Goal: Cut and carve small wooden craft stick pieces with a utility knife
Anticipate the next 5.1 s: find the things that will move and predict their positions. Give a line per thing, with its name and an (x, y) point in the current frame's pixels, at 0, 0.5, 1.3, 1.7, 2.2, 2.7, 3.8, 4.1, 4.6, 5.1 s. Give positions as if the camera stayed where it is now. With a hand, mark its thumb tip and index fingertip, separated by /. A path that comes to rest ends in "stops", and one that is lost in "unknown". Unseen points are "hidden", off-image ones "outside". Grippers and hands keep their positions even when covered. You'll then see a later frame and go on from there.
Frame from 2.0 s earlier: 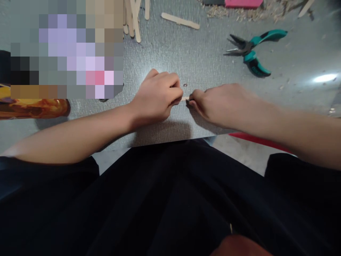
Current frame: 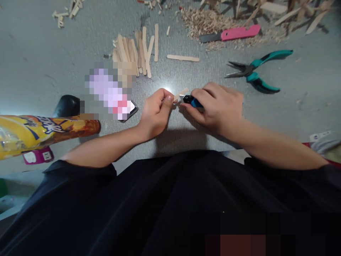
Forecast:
blue and black utility knife: (197, 103) (198, 105) (198, 104) (201, 103) (195, 116) (194, 119) (212, 151) (228, 169) (311, 212) (265, 152)
left hand: (178, 94)/(172, 105) (179, 96)/(172, 107) (176, 98)/(172, 106) (174, 99)/(171, 104) (175, 101)/(173, 106) (176, 103)/(174, 108) (190, 112)/(182, 111) (178, 107)/(175, 108) (170, 100)/(172, 103) (167, 99)/(172, 101)
right hand: (184, 105)/(189, 98) (182, 104)/(186, 98) (184, 102)/(188, 97) (188, 100)/(187, 101) (188, 97)/(182, 106) (184, 99)/(185, 109) (202, 176)/(193, 163) (223, 205)/(215, 194) (278, 232)/(257, 235) unknown

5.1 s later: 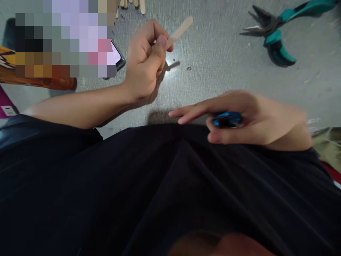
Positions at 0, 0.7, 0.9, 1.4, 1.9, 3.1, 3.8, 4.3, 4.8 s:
wooden craft stick: (176, 34) (180, 46) (180, 49) (179, 50) (180, 59) (179, 96) (180, 90) stops
blue and black utility knife: (267, 111) (240, 62) (229, 62) (197, 75) (197, 74) (227, 40) (215, 67) (195, 91) (194, 92)
left hand: (161, 40)/(168, 51) (167, 52)/(168, 63) (172, 54)/(169, 64) (176, 50)/(168, 67) (176, 61)/(169, 70) (175, 92)/(175, 94) (176, 126)/(188, 100) (178, 129)/(192, 97) (179, 132)/(191, 99)

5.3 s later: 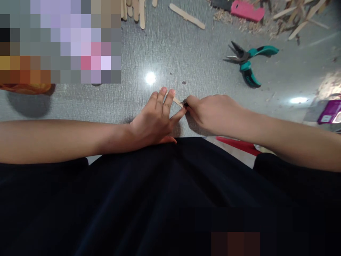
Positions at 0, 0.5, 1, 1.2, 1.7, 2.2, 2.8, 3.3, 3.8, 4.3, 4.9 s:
left hand: (176, 137)/(186, 103) (172, 137)/(188, 105) (171, 137)/(188, 104) (171, 137)/(189, 105) (171, 137)/(187, 102) (171, 137)/(185, 106) (168, 138)/(185, 107) (169, 138)/(185, 107) (172, 127)/(175, 116) (173, 125)/(176, 116) (177, 130)/(170, 122)

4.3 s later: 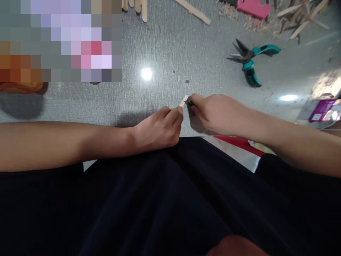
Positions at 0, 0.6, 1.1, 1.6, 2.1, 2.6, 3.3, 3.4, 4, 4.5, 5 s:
wooden craft stick: (182, 104) (182, 104) (182, 104) (182, 104) (178, 102) (183, 98) (179, 91) (179, 92) (179, 91) (180, 91) (202, 61)
blue and black utility knife: (190, 103) (191, 103) (191, 103) (188, 100) (186, 95) (208, 83) (190, 95) (188, 94) (186, 94) (187, 95) (218, 95)
left hand: (176, 125)/(178, 116) (180, 130)/(172, 122) (178, 129)/(172, 123) (179, 129)/(172, 122) (175, 134)/(173, 117) (176, 133)/(193, 108) (170, 134)/(184, 99) (170, 134)/(184, 99) (171, 135)/(184, 99) (173, 134)/(185, 102) (190, 93)/(177, 93)
right hand: (192, 109)/(193, 108) (192, 110)/(193, 109) (192, 110)/(194, 108) (190, 114)/(193, 114) (190, 102)/(191, 102) (198, 84)/(194, 92) (189, 99)/(187, 105) (189, 100)/(187, 104) (189, 102)/(186, 102) (190, 107)/(190, 114) (206, 70)/(203, 85)

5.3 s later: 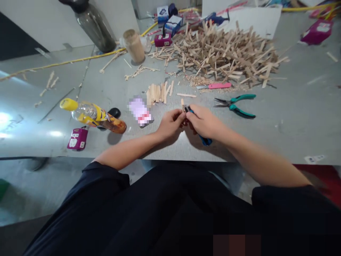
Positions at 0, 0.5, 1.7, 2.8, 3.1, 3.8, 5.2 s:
wooden craft stick: (183, 107) (181, 114) (181, 113) (182, 113) (183, 116) (182, 113) (182, 113)
left hand: (188, 112)/(185, 119) (183, 116)/(183, 124) (183, 113)/(180, 123) (183, 117)/(184, 123) (183, 117)/(184, 126) (183, 116)/(184, 124) (181, 118)/(184, 122)

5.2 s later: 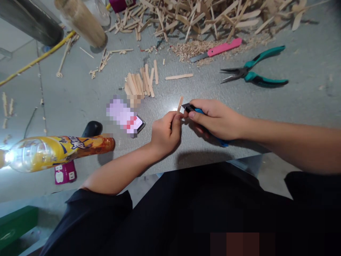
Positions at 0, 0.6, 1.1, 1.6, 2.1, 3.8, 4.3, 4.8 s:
wooden craft stick: (180, 107) (183, 109) (182, 109) (182, 108) (180, 105) hidden hidden (169, 103)
blue and black utility knife: (206, 124) (210, 131) (213, 131) (221, 124) (211, 123) hidden hidden (201, 105)

